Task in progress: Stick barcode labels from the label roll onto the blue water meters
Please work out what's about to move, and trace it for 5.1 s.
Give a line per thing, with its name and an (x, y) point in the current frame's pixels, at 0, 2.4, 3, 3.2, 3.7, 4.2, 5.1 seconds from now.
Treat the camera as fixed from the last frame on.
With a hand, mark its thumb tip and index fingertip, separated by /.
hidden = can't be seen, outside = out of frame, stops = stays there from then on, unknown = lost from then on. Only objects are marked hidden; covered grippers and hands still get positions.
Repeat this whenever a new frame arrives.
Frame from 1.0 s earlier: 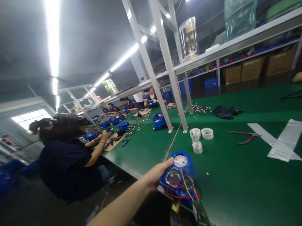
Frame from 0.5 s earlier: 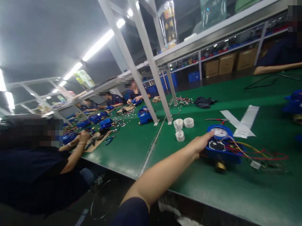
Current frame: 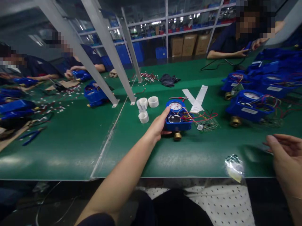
loose barcode label roll: (143, 117) (171, 150) (179, 174) (178, 175) (177, 175) (175, 176) (172, 173)
left hand: (170, 107)/(174, 116) (169, 156)/(170, 156) (177, 173)/(177, 174) (173, 172)/(174, 171) (173, 172)/(173, 170) (169, 175)/(169, 174) (173, 173)/(173, 170)
right hand: (262, 139)/(273, 135) (221, 171)/(221, 160) (194, 186)/(193, 189) (194, 187)/(194, 191) (188, 187)/(191, 189) (187, 191)/(188, 191) (187, 182)/(186, 184)

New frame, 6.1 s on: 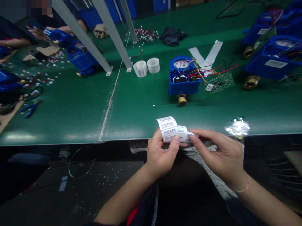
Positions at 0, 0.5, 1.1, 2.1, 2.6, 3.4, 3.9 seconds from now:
blue water meter: (184, 78) (184, 78) (184, 78) (186, 78) (195, 90) (195, 96) (194, 97)
loose barcode label roll: (173, 131) (174, 132) (178, 132) (144, 88) stops
left hand: (179, 138)/(178, 129) (180, 138)/(179, 131) (189, 144)/(185, 132) (170, 95)/(183, 82) (183, 101)/(189, 83) (182, 107)/(188, 89) (182, 108)/(188, 90)
right hand: (192, 139)/(190, 133) (193, 139)/(193, 134) (198, 135)/(197, 133) (222, 125)/(216, 126) (225, 97)/(222, 101) (213, 81)/(213, 84) (210, 83)/(212, 84)

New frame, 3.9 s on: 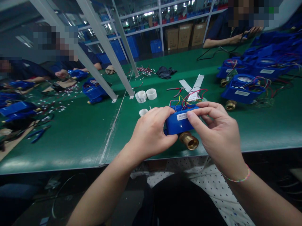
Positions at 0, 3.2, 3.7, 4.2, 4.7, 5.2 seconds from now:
blue water meter: (182, 122) hidden hidden (297, 96) stops
blue water meter: hidden (69, 116) (124, 132) (183, 116) (178, 110) (179, 107)
left hand: (172, 131)/(175, 118) (72, 121)/(71, 114) (117, 144)/(118, 142) (175, 120)/(177, 120) (164, 113)/(172, 106) (168, 116)/(171, 107)

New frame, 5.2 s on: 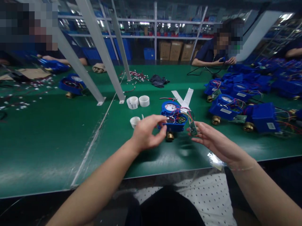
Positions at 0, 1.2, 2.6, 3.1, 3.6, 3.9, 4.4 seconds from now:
clear protective film: hidden hidden (171, 122) (177, 136) (217, 153) hidden hidden
left hand: (164, 128)/(168, 119) (172, 132)/(173, 136) (166, 126)/(165, 131) (164, 122)/(162, 127) (167, 124)/(163, 127) (167, 123)/(163, 127) (171, 134)/(170, 133)
right hand: (198, 125)/(190, 124) (179, 123)/(176, 118) (173, 115)/(171, 113) (187, 144)/(185, 142) (223, 156)/(223, 150) (222, 154)/(225, 145) (187, 146)/(191, 134)

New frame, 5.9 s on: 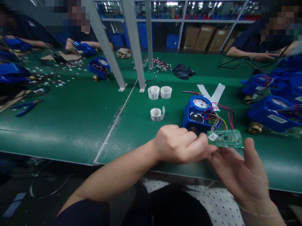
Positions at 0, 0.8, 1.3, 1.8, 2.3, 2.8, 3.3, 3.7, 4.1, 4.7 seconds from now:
white barcode label roll: (166, 92) (166, 92) (166, 92) (175, 88) (188, 154) (194, 165) (194, 163) (197, 167) (194, 170) (177, 97)
left hand: (206, 145)/(202, 135) (141, 94)/(142, 94) (156, 91)/(155, 90) (176, 96)/(175, 96) (193, 176)/(190, 169) (197, 186)/(200, 180) (196, 176)/(200, 171) (200, 185)/(205, 176) (199, 182)/(202, 173) (180, 110)/(177, 106)

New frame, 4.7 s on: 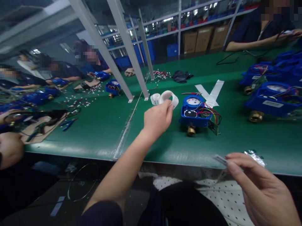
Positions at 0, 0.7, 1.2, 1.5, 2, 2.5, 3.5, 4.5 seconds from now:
blue water meter: (194, 112) (196, 113) (205, 121) (207, 130) (207, 129) (210, 132) (195, 147) (294, 166)
left hand: (172, 109)/(171, 107) (181, 126)/(194, 116) (196, 130)/(200, 117) (198, 139)/(201, 128) (198, 138)/(201, 128) (199, 140)/(203, 130) (181, 161)/(194, 156) (271, 176)/(288, 177)
right hand: (227, 168)/(227, 166) (236, 172)/(232, 171) (250, 147)/(247, 149) (225, 130)/(224, 131) (221, 125)/(221, 126) (213, 129)/(225, 127) (222, 176)/(214, 143) outside

